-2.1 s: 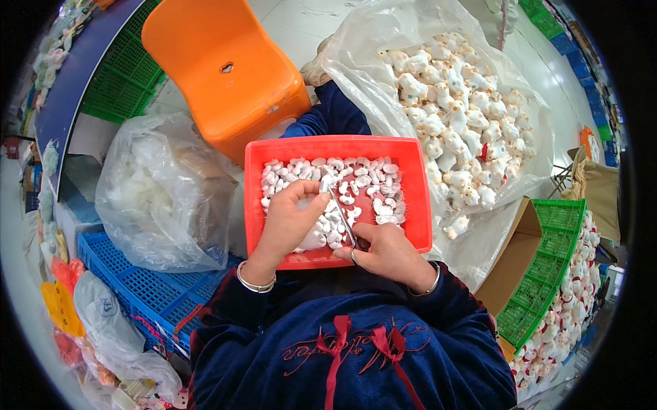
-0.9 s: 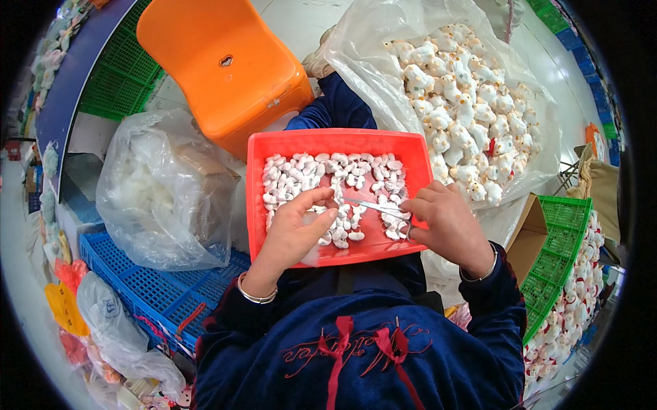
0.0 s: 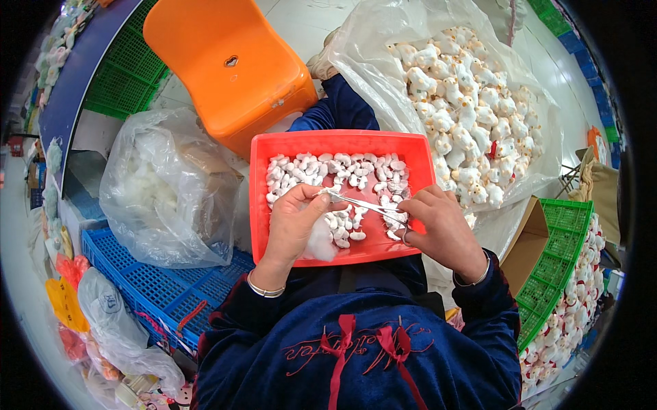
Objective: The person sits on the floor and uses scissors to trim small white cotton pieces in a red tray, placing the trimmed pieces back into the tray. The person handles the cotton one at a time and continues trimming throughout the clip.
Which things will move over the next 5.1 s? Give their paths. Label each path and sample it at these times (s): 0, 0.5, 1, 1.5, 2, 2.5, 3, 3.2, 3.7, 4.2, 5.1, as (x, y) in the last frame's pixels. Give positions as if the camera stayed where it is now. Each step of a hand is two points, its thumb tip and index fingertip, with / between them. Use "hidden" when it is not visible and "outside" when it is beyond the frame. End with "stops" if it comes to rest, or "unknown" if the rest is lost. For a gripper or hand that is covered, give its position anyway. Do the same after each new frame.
metal scissors: (372, 207) (373, 207) (372, 205) (377, 206) (374, 212) (375, 219) (378, 228) (381, 232) (383, 232) (383, 241) (397, 235)
wad of white cotton stuffing: (320, 242) (323, 242) (325, 241) (325, 241) (326, 242) (322, 243) (316, 253) (314, 257) (315, 255) (320, 266) (320, 259)
small white fabric piece: (332, 194) (336, 195) (338, 196) (338, 197) (341, 202) (341, 206) (344, 218) (345, 221) (344, 215) (352, 234) (356, 230)
left hand: (325, 195)/(331, 193) (326, 193)/(333, 196) (329, 192)/(335, 199) (326, 192)/(333, 196) (330, 197)/(337, 202) (327, 199)/(333, 197) (331, 211)/(336, 207) (335, 217)/(339, 214) (332, 210)/(333, 210) (351, 236)/(358, 234) (347, 230)/(349, 225)
right hand: (405, 236)/(401, 212) (404, 232)/(398, 212) (399, 235)/(395, 200) (405, 234)/(402, 213) (399, 238)/(395, 218) (392, 251)/(390, 224) (396, 266)/(387, 229) (399, 272)/(385, 235) (396, 268)/(387, 245) (395, 269)/(396, 252) (424, 261)/(424, 240)

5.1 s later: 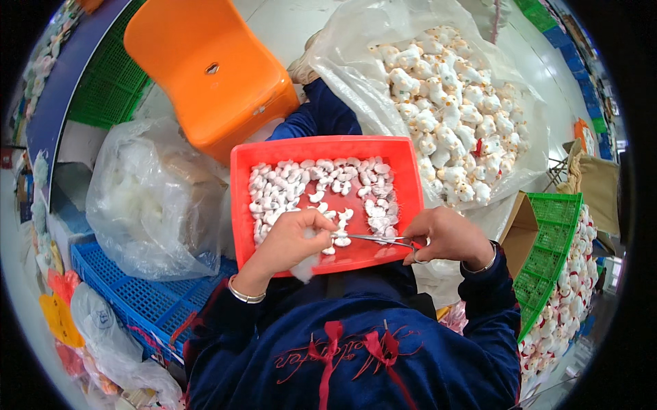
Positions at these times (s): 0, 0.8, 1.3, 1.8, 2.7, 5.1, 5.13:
metal scissors: (382, 239) (376, 233) (362, 226) (360, 232) (358, 232) (370, 251) (370, 252)
small white fabric piece: (340, 236) (336, 230) (326, 214) (327, 214) (327, 212) hidden hidden
left hand: (330, 237)/(333, 231) (332, 218)/(334, 229) (322, 214)/(328, 208) (320, 211)/(328, 210) (319, 209)/(327, 208) (338, 247)/(335, 246) (338, 248)/(335, 247)
right hand: (410, 263)/(410, 242) (417, 238)/(418, 234) (393, 256)/(392, 235) (387, 257)/(386, 244) (368, 262)/(382, 250) (383, 277)/(399, 262) (385, 278)/(401, 263)

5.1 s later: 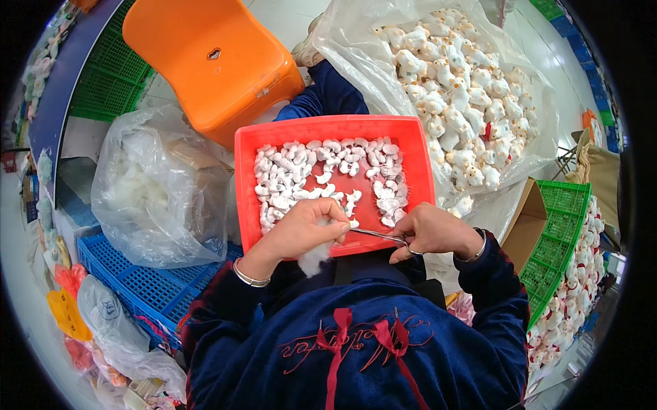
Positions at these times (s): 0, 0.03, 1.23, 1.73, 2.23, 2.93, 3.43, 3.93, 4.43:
metal scissors: (380, 235) (380, 236) (422, 225) (389, 230) (405, 220) (393, 225) (377, 219) (383, 220) (383, 218)
wad of white cotton stuffing: (313, 259) (312, 260) (300, 253) (319, 261) (310, 252) (316, 263) (315, 246) (319, 249) (316, 251)
small white fabric piece: hidden hidden hidden hidden (367, 211) (355, 227) (339, 199) (344, 203) (349, 208)
left hand: (347, 230)/(343, 230) (347, 231)/(344, 231) (329, 228)/(326, 223) (352, 231)/(354, 228) (336, 219)/(337, 215) (349, 232)/(347, 232) (333, 209)/(328, 207) (339, 212)/(344, 201) (346, 214)/(349, 209)
right hand: (392, 262)/(409, 247) (394, 263)/(411, 248) (426, 254)/(440, 241) (408, 255)/(422, 240) (426, 246)/(440, 234) (422, 237)/(432, 228) (392, 251)/(408, 239) (400, 247)/(414, 236) (402, 243)/(416, 234)

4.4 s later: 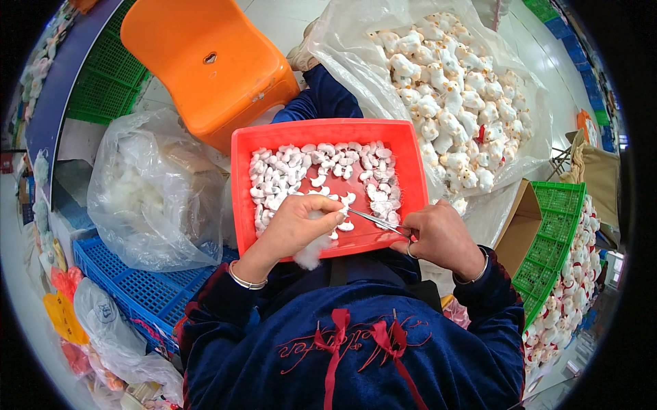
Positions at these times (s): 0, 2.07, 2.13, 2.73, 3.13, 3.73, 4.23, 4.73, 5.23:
metal scissors: (378, 220) (344, 240) (327, 244) (336, 253) (349, 200) (345, 197) (352, 195) (358, 191) (357, 183)
wad of white cotton stuffing: (311, 253) (286, 247) (283, 247) (315, 221) (316, 216) (322, 218) (308, 220) (305, 225) (288, 262)
small white fabric piece: hidden (313, 197) (308, 195) (331, 169) (321, 163) (325, 162) (322, 170) (329, 166) (330, 171)
left hand: (341, 216)/(343, 212) (314, 207)/(315, 203) (304, 205)/(305, 201) (327, 173)/(335, 166) (317, 170)/(319, 164) (322, 172)/(322, 167) (321, 171)/(323, 174) (327, 176)/(327, 187) (344, 238)/(336, 242)
right hand: (397, 245)/(411, 235) (359, 258)/(354, 232) (352, 261)/(345, 242) (359, 271)/(350, 249) (350, 240)/(369, 225) (343, 236)/(356, 225) (358, 227)/(365, 209) (366, 228)/(372, 211) (375, 214)/(379, 191)

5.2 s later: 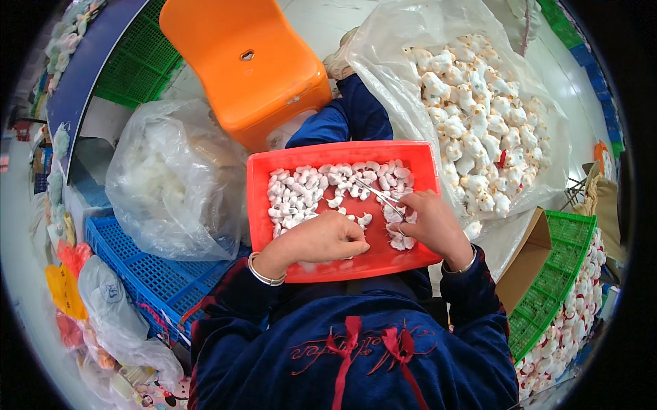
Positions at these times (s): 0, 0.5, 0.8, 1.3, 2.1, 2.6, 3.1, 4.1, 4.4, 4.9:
metal scissors: (382, 196) (370, 190) (364, 188) (379, 213) (368, 190) (377, 212) (367, 220) (379, 209) stops
wad of white cotton stuffing: (308, 265) (312, 268) (306, 265) (309, 235) (295, 246) (311, 237) (320, 225) (345, 190) stops
small white fabric piece: hidden hidden hidden (337, 191) (332, 170) (336, 190) (310, 167) (329, 174) (332, 176) (334, 178)
left hand: (365, 248)/(357, 252) (363, 248)/(363, 249) (356, 240)/(354, 239) (337, 195)/(342, 191) (332, 204)/(330, 198) (334, 194)/(339, 193) (306, 168)/(309, 178) (332, 181)/(337, 171) stops
right hand: (396, 228)/(402, 206) (387, 214)/(389, 193) (387, 214)/(390, 204) (392, 246)/(388, 232) (382, 216)/(384, 205) (392, 245)/(389, 226) (382, 256)/(381, 215) (383, 234)/(386, 212) stops

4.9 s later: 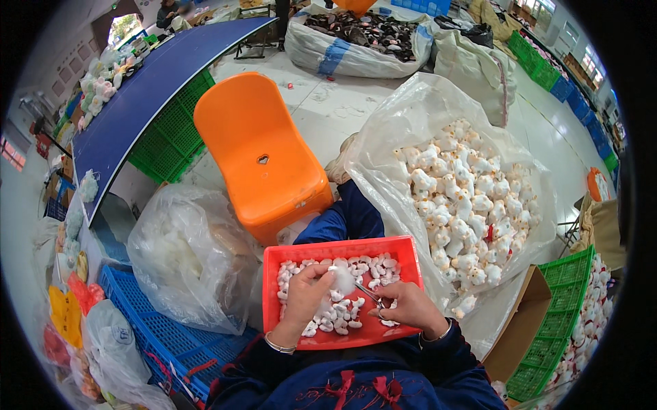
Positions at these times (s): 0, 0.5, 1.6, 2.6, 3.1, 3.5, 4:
wad of white cotton stuffing: (343, 280) (356, 276) (351, 290) (355, 287) (352, 291) (355, 300) (345, 291)
small white fabric piece: (333, 269) (336, 275) (341, 275) (339, 276) (343, 279) (349, 286) hidden
left hand: (332, 274)/(334, 267) (334, 277)/(338, 273) (340, 277)/(345, 272) (341, 281)/(342, 275) (342, 282)/(345, 279) (348, 291)/(350, 289) (340, 284)/(341, 283)
right hand: (373, 315)/(377, 299) (384, 311)/(386, 292) (383, 318)/(384, 302) (388, 316)/(390, 299) (389, 313)/(389, 297) (389, 320)/(387, 302) (396, 314)/(394, 283)

